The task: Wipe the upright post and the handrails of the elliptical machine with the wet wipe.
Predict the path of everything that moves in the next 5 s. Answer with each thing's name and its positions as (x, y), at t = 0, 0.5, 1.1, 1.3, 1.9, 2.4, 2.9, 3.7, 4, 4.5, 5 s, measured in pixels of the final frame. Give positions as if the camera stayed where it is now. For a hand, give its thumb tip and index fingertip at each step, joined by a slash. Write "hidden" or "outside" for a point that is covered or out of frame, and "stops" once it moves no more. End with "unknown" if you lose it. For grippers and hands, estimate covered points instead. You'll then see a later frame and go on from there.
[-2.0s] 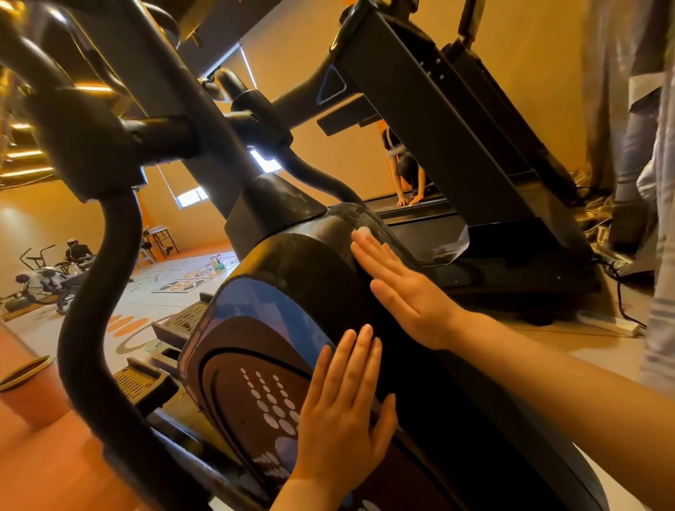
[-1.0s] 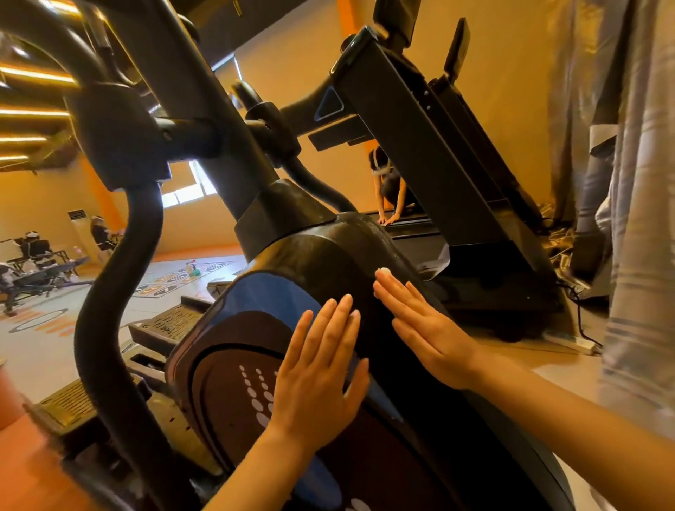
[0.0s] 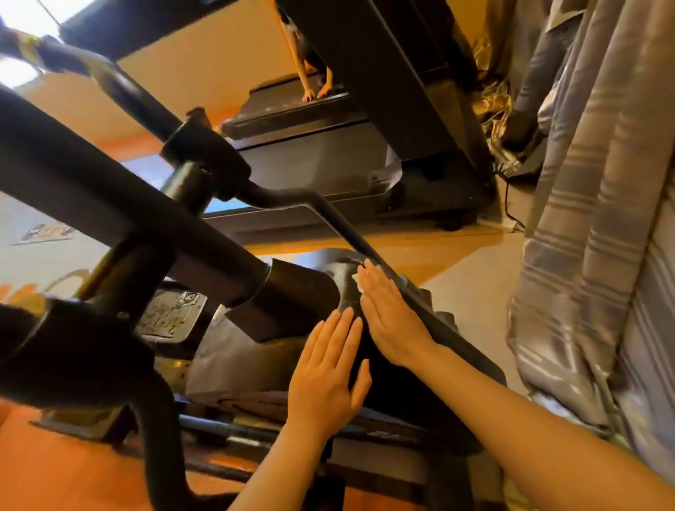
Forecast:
white wet wipe: (359, 280) (383, 346) (363, 302) (383, 296) (386, 308) (386, 309) (394, 352) (396, 341) (397, 329) (408, 302) (422, 317)
left hand: (365, 354)/(355, 315) (366, 356)/(355, 317) (365, 356)/(355, 318) (363, 356)/(354, 318) (363, 353)/(355, 315) (363, 356)/(355, 318) (363, 357)/(353, 318) (402, 356)/(383, 321) (396, 345)/(378, 317) stops
right hand: (361, 299)/(357, 269) (384, 354)/(380, 320) (369, 316)/(367, 288) (385, 306)/(386, 276) (377, 320)/(376, 277) (381, 316)/(374, 278) (391, 367)/(384, 324) (410, 354)/(391, 325) (407, 345)/(397, 329) (412, 316)/(405, 290) (431, 333)/(418, 311)

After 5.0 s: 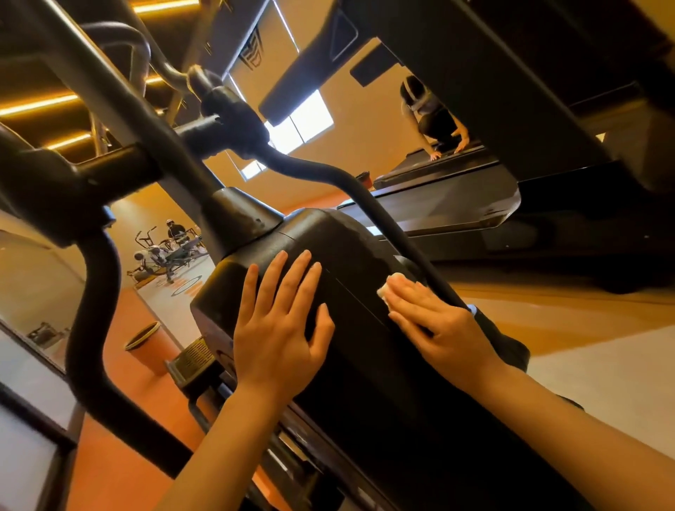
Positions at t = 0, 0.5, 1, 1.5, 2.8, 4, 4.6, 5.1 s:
white wet wipe: (386, 292) (403, 297) (388, 326) (412, 363) (451, 389) (475, 413) (530, 466) (549, 486)
left hand: (323, 300)/(313, 260) (320, 299)/(313, 261) (321, 299)/(312, 262) (326, 302)/(312, 262) (333, 305)/(313, 264) (332, 313)/(321, 281) (338, 317)/(328, 286) (352, 327)/(342, 296)
right hand: (394, 316)/(384, 283) (412, 331)/(402, 296) (404, 366)/(385, 330) (421, 418)/(404, 374) (467, 442)/(446, 396) (488, 475)/(464, 423) outside/(515, 470) outside/(534, 492)

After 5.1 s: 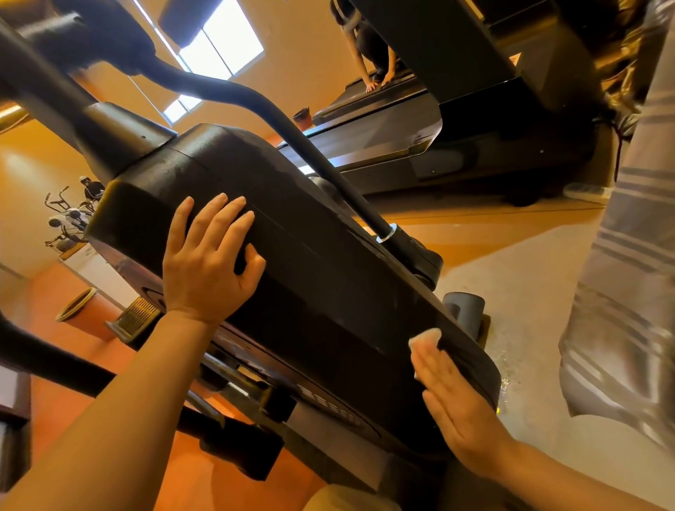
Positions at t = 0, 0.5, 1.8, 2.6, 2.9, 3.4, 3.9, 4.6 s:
white wet wipe: (425, 339) (413, 288) (424, 323) (404, 273) (385, 259) (295, 203) (199, 122) (198, 116)
left hand: (253, 234)/(245, 209) (255, 236)/(246, 209) (254, 236)/(243, 209) (251, 229)/(238, 196) (250, 228)/(235, 195) (231, 227)/(216, 188) (184, 188)/(177, 151) (183, 197)/(178, 156)
right hand: (419, 387)/(413, 345) (386, 329)/(402, 286) (402, 364)/(405, 325) (400, 301)/(402, 268) (385, 285)/(384, 256) (306, 230)/(297, 186) (209, 148)/(195, 124) (192, 127)/(204, 119)

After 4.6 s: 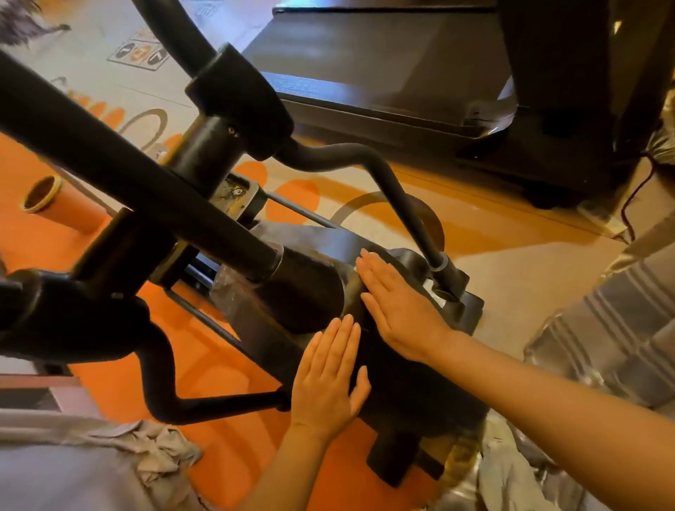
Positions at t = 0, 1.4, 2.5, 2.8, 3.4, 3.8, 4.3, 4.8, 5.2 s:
white wet wipe: (360, 260) hidden (380, 261) (432, 309) (442, 323) (392, 261) (435, 299) stops
left hand: (361, 361)/(351, 318) (368, 325)/(361, 289) (369, 324)/(361, 288) (369, 323)/(360, 289) (370, 322)/(361, 289) (369, 321)/(359, 290) (369, 321)/(358, 288) (408, 347)/(405, 307) (411, 344)/(406, 307)
right hand: (364, 289)/(359, 255) (397, 277)/(401, 251) (386, 285)/(384, 253) (427, 327)/(431, 305) (439, 339)/(443, 317) (392, 280)/(396, 252) (432, 309)/(434, 292) (433, 328)/(433, 303) (433, 318)/(434, 298)

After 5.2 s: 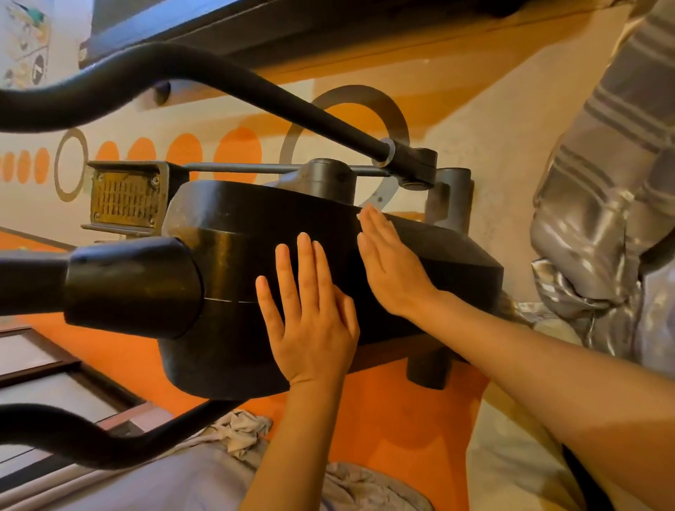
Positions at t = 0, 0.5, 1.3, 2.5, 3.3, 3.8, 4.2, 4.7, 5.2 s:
white wet wipe: (362, 214) (394, 220) (369, 218) (396, 231) (419, 232) (431, 227) (464, 246) (420, 233) (465, 240)
left hand: (333, 285)/(304, 243) (341, 290)/(318, 245) (344, 282)/(318, 242) (392, 281)/(359, 256) (393, 275)/(362, 251) (397, 276)/(370, 251) (402, 279)/(375, 252) stops
right hand: (361, 236)/(361, 207) (399, 234)/(395, 213) (374, 249)/(367, 212) (407, 260)/(387, 218) (427, 261)/(410, 219) (438, 251)/(421, 212) (467, 277)/(448, 237) (427, 262)/(409, 217) (463, 260)/(451, 227)

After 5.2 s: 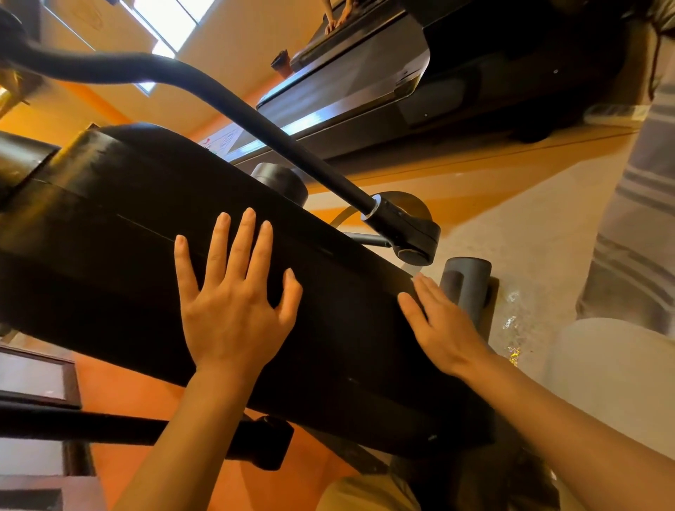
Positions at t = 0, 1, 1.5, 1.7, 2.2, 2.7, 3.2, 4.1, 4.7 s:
white wet wipe: (418, 278) (373, 261) (352, 247) (353, 264) (356, 265) (322, 249) hidden hidden hidden
left hand: (287, 262)/(258, 220) (286, 261)/(258, 218) (287, 262)/(260, 220) (285, 262)/(260, 221) (281, 265)/(265, 230) (271, 271)/(263, 247) (56, 215)/(86, 199) outside outside
right hand: (400, 291)/(411, 269) (361, 298)/(370, 252) (339, 269)/(345, 241) (368, 296)/(353, 265) (369, 289)/(355, 257) (329, 257)/(321, 244) (91, 141)/(158, 160) outside outside

